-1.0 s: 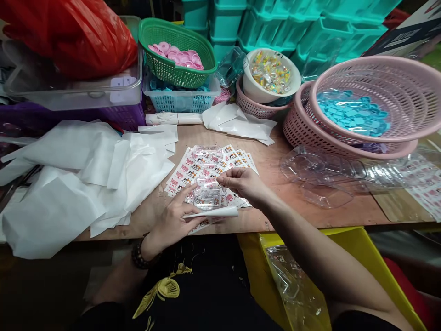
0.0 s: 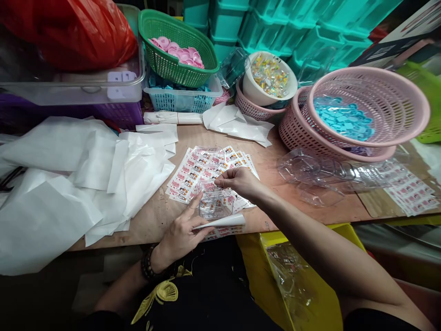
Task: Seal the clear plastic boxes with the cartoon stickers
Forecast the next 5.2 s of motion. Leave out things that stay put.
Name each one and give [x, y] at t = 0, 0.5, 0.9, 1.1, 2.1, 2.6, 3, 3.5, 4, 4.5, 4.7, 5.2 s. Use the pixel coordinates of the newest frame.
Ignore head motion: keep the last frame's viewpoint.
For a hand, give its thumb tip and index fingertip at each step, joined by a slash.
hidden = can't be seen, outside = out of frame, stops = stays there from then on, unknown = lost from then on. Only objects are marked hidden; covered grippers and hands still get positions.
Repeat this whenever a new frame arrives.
clear plastic box: [214, 202] [215, 201] [216, 202] [216, 203] [362, 245] [310, 297] hidden hidden hidden hidden hidden hidden
clear plastic box: [320, 195] [320, 195] [320, 195] [320, 195] [320, 195] [320, 195] [325, 198] [216, 186] [216, 185] [216, 185] [216, 185] [210, 190]
cartoon sticker sheet: [220, 226] [222, 227] [221, 226] [220, 227] [212, 224] [254, 248] [231, 253] [221, 232] [223, 234] [215, 222] [216, 225] [217, 225]
small cartoon sticker: hidden hidden hidden hidden hidden hidden hidden hidden hidden [209, 207] [224, 188] [209, 177]
left hand: [210, 224]/[209, 227] [210, 225]/[209, 228] [209, 224]/[210, 227] [209, 223]/[210, 227] [200, 223]/[194, 214] [251, 235]/[237, 231] [227, 241]/[217, 229] [212, 229]/[208, 227] [213, 222]/[209, 210] [209, 215]/[208, 210] [204, 214]/[203, 215] [201, 217]/[206, 216]
right hand: [212, 182]/[217, 184] [210, 182]/[215, 184] [212, 183]/[217, 174] [214, 192]/[216, 172] [340, 237]/[321, 225] [311, 289]/[331, 299] [344, 204]/[332, 203] [226, 183]/[226, 176] [216, 215]/[214, 214] [219, 209]/[216, 210] [224, 187]/[219, 179] [221, 185]/[213, 177]

